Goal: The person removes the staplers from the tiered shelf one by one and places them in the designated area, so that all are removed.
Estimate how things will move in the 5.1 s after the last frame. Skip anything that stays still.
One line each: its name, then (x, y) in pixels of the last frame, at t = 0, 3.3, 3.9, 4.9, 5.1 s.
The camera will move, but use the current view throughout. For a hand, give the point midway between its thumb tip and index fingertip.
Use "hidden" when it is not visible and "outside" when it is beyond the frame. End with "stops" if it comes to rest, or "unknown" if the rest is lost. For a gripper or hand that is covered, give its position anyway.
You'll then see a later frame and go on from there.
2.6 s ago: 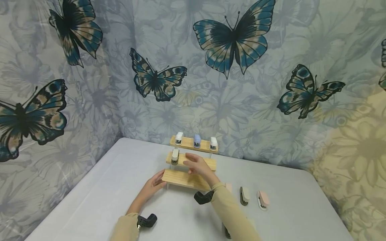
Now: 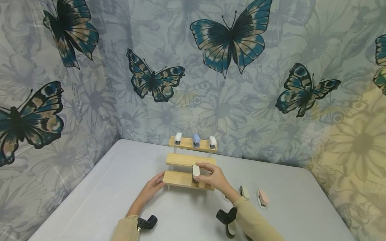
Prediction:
cream and gray stapler: (196, 173) (262, 226) (264, 227) stops
right hand: (202, 171) (271, 226) (271, 224) (277, 227) (279, 221)

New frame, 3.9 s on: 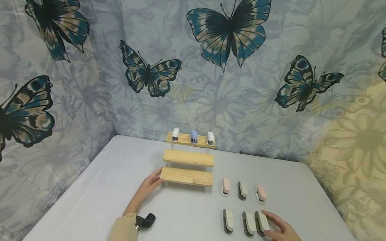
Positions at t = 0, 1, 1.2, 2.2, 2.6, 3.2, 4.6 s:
white stapler: (210, 138) (210, 138) (210, 138) (210, 138) (210, 138) (211, 138) (226, 150)
right hand: (269, 220) (275, 224) (277, 217) (242, 152) (223, 139) (219, 137) (234, 151)

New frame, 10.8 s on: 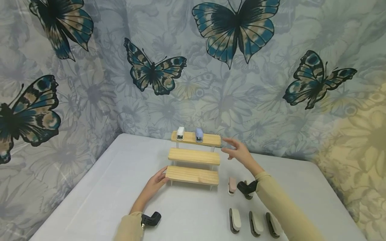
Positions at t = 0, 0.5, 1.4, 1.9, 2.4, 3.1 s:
light blue stapler: (199, 135) (199, 135) (199, 135) (202, 139) (210, 150) (236, 179)
right hand: (230, 146) (212, 135) (202, 134) (205, 139) (217, 151) (244, 181)

